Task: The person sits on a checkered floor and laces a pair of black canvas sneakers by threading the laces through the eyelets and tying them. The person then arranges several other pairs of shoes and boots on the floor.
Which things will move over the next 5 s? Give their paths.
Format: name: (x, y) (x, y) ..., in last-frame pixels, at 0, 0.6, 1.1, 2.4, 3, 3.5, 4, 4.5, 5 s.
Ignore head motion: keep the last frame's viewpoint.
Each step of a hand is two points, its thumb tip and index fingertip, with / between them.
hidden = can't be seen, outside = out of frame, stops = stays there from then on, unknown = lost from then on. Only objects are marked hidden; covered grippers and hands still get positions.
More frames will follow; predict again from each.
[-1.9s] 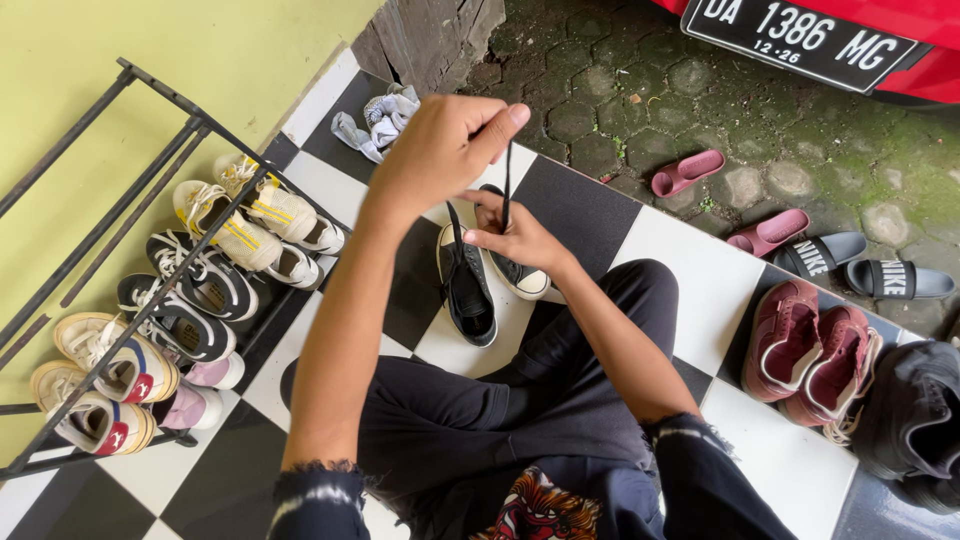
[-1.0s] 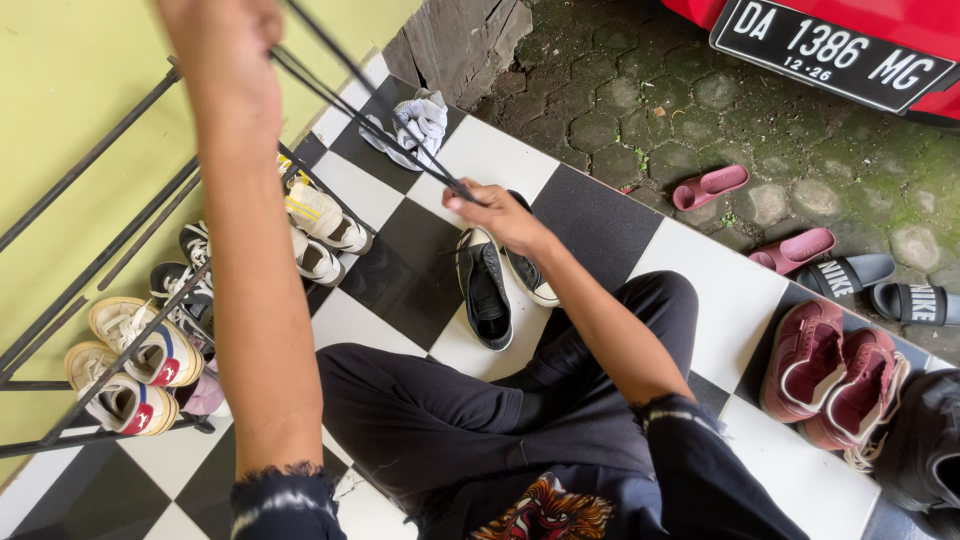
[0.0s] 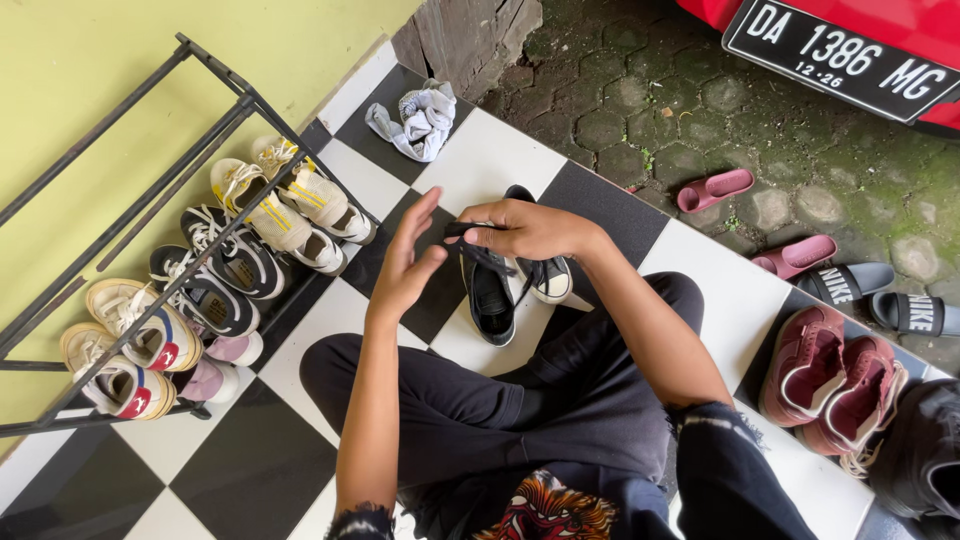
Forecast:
black canvas sneaker with white toe cap: (489, 294) (489, 294) (489, 294) (492, 260) (465, 250) (466, 254) (455, 259) (464, 254) (466, 256)
black canvas sneaker with white toe cap: (540, 262) (540, 262) (540, 262) (543, 244) (550, 250) (516, 241) (503, 251) (515, 247) (516, 248)
black shoelaces: (473, 240) (464, 204) (478, 209) (535, 304) stops
left hand: (438, 256)/(430, 200) (425, 161)/(436, 183) (421, 186)/(433, 192) (499, 330)/(505, 319) (485, 312)/(488, 303) (482, 313)/(486, 296) (479, 308)/(484, 293) (481, 311)/(484, 299) (487, 320)/(483, 310)
right hand: (464, 237)/(454, 243) (442, 255)/(460, 245) (511, 224)/(508, 245) (531, 212)/(521, 203) (591, 263)/(603, 261) (539, 280)/(546, 275) (508, 309)/(489, 273) (502, 318)/(495, 293) (512, 309)/(494, 292)

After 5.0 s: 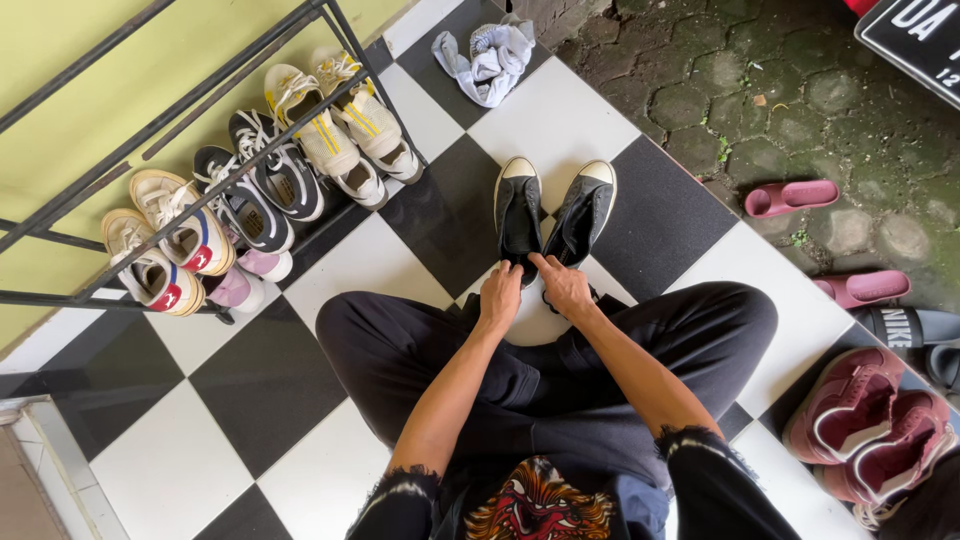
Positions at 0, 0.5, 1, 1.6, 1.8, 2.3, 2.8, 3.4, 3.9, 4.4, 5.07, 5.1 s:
black canvas sneaker with white toe cap: (518, 214) (505, 215) (507, 216) (509, 211) (519, 207) (511, 207) (455, 218) (425, 235) (402, 227) (408, 225) (573, 237) (589, 240)
black canvas sneaker with white toe cap: (581, 218) (567, 215) (568, 214) (568, 206) (572, 207) (565, 210) (504, 208) (488, 206) (468, 207) (472, 208) (630, 224) (644, 227)
left hand: (520, 284)/(519, 273) (523, 284)/(520, 272) (523, 288)/(519, 271) (523, 269)/(520, 250) (525, 260)/(525, 239) (521, 256)/(518, 231) (481, 268)/(474, 245) (459, 263)/(442, 243) (447, 270)/(407, 224) (450, 274)/(418, 233) (573, 300)/(560, 241) (584, 303)/(573, 243)
right hand: (549, 278)/(534, 257) (554, 288)/(527, 254) (544, 287)/(533, 263) (548, 266)/(527, 240) (541, 264)/(536, 235) (533, 252)/(528, 224) (493, 260)/(483, 236) (468, 275)/(460, 238) (446, 262)/(433, 232) (454, 259)/(443, 229) (589, 270)/(592, 241) (602, 272)/(606, 244)

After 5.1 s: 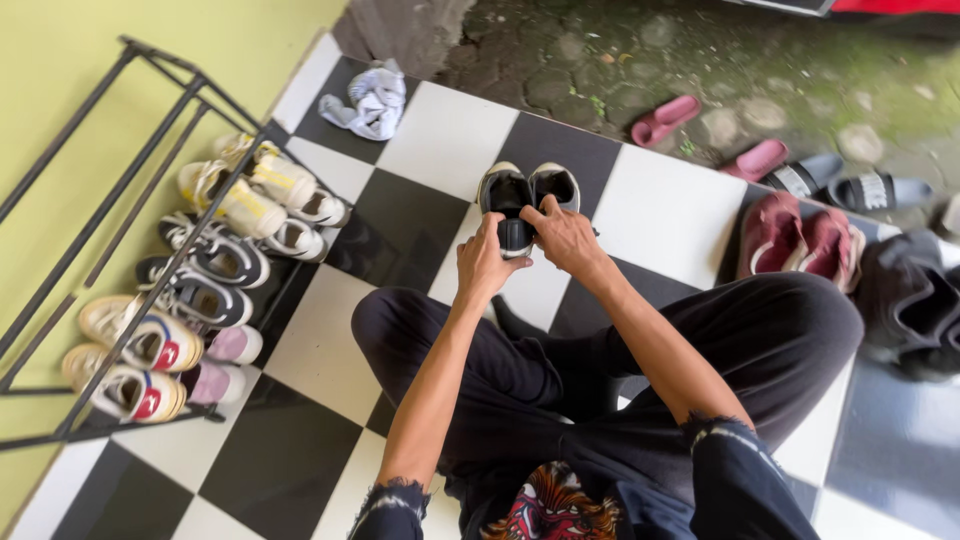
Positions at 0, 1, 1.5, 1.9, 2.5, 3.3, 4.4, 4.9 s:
black canvas sneaker with white toe cap: (506, 204) (654, 176) (640, 180) (648, 171) (632, 179) (622, 184) (629, 179) (629, 179)
black canvas sneaker with white toe cap: (554, 193) (696, 186) (685, 185) (690, 184) (667, 196) stops
black shoelaces: hidden hidden hidden hidden (687, 284) (723, 201) (702, 204) (708, 199)
left hand: (533, 265)/(502, 221) (668, 234)/(668, 195) (638, 226)/(642, 200) (656, 227)/(673, 193) (658, 223)/(655, 213) (662, 238)/(653, 220) (667, 234)/(656, 218) (671, 230)/(668, 201)
right hand: (536, 237)/(528, 213) (688, 217)/(687, 203) (678, 222)/(667, 204) (703, 226)/(710, 198) (713, 289)/(713, 286) (722, 192)/(737, 196) (695, 236)/(716, 224) (697, 229)/(723, 213)

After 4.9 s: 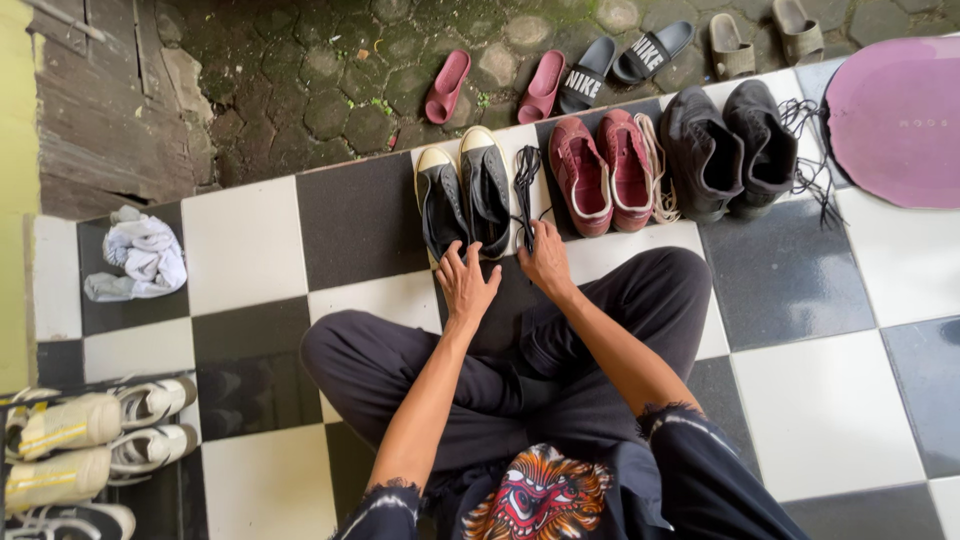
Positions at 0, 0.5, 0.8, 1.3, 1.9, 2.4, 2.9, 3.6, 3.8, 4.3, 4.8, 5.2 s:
black shoelaces: (526, 187) (572, 226) stops
all-black high-top sneaker: hidden hidden hidden hidden hidden outside outside outside outside outside outside (795, 328)
all-black high-top sneaker: hidden hidden hidden hidden hidden outside outside outside outside outside outside (823, 360)
left hand: (497, 270)/(476, 246) (497, 262)/(486, 240) (566, 275)/(558, 256) (881, 422)/(866, 410) outside outside outside outside outside outside outside (771, 361)/(753, 354)
right hand: (522, 247)/(536, 219) (594, 343)/(592, 281) (842, 477)/(861, 375) outside outside outside outside outside outside outside outside outside

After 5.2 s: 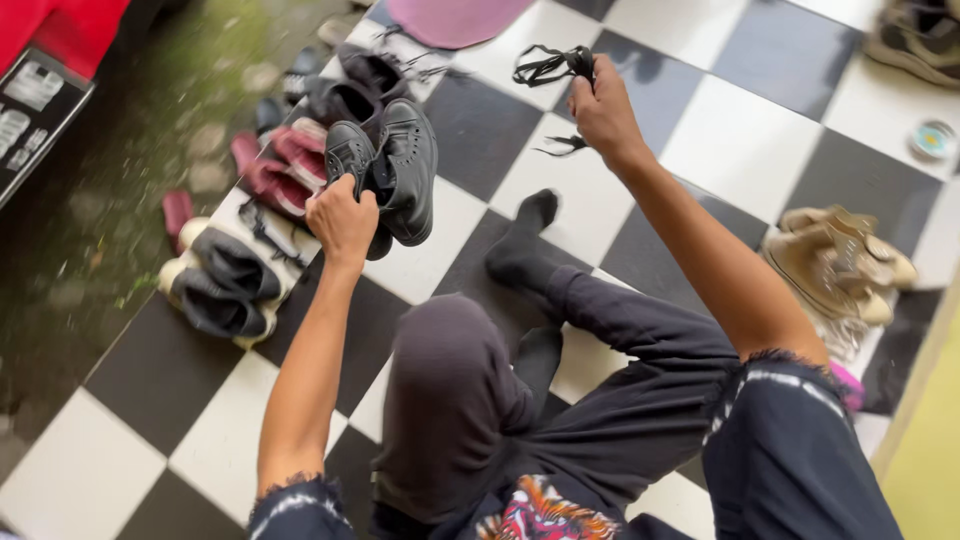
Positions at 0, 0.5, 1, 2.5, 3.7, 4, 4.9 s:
all-black high-top sneaker: (351, 165) (235, 231) (292, 352) (309, 351) (327, 351) (327, 347) (316, 346)
all-black high-top sneaker: (406, 171) (298, 204) (338, 323) (348, 313) (366, 314) (357, 316) (346, 316)
bundle of black shoelaces: (559, 71) (498, 191) (410, 208) (365, 262) (403, 292) (403, 292) (392, 296)
left hand: (360, 192)/(352, 197) (265, 241)/(255, 250) (323, 351)/(320, 356) (362, 460)/(332, 450) (353, 358)/(329, 358) (356, 352)/(335, 352) (372, 341)/(327, 339)
right hand: (574, 74)/(570, 71) (500, 186)/(494, 187) (415, 204)/(413, 205) (371, 269)/(368, 257) (377, 345)/(384, 308) (385, 337)/(370, 309) (416, 330)/(419, 306)

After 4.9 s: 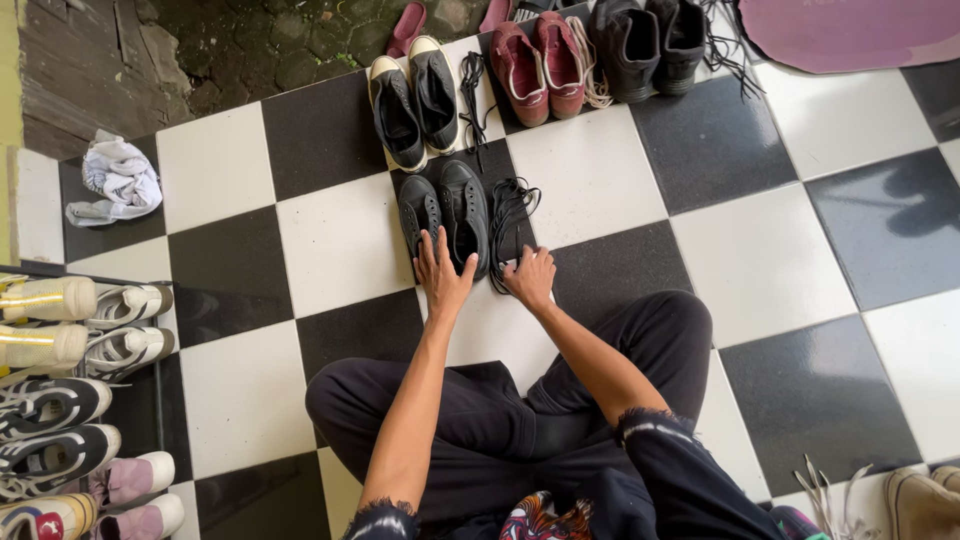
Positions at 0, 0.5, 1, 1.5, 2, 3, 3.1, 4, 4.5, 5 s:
bundle of black shoelaces: (511, 222) (502, 229) (504, 191) stops
pink and teal sports shoe: (818, 539) (818, 539) (818, 539) (818, 539) (845, 531) (880, 428) (881, 395) (540, 145) (500, 179) (516, 170)
pink and teal sports shoe: hidden hidden hidden outside outside (876, 521) (895, 501) (613, 176) (566, 177) (563, 168)
bundle of dark navy shoelaces: hidden hidden hidden (714, 524) (714, 524) (718, 499) (741, 482) (696, 285) (617, 204) (587, 170)
left hand: (474, 258)/(439, 228) (475, 256)/(439, 228) (553, 250)/(537, 215) (852, 489)/(871, 481) (819, 500)/(832, 501) (834, 430)/(829, 429) (833, 409)/(832, 407) (556, 206)/(547, 209) (539, 214)/(527, 211) (551, 212)/(536, 216)
right hand: (511, 268)/(528, 249) (495, 198)/(500, 171) (615, 249)/(615, 226) outside outside (756, 526)/(767, 522) (774, 518)/(782, 514) (714, 291)/(710, 287) (627, 193)/(629, 194) (594, 173)/(598, 173)

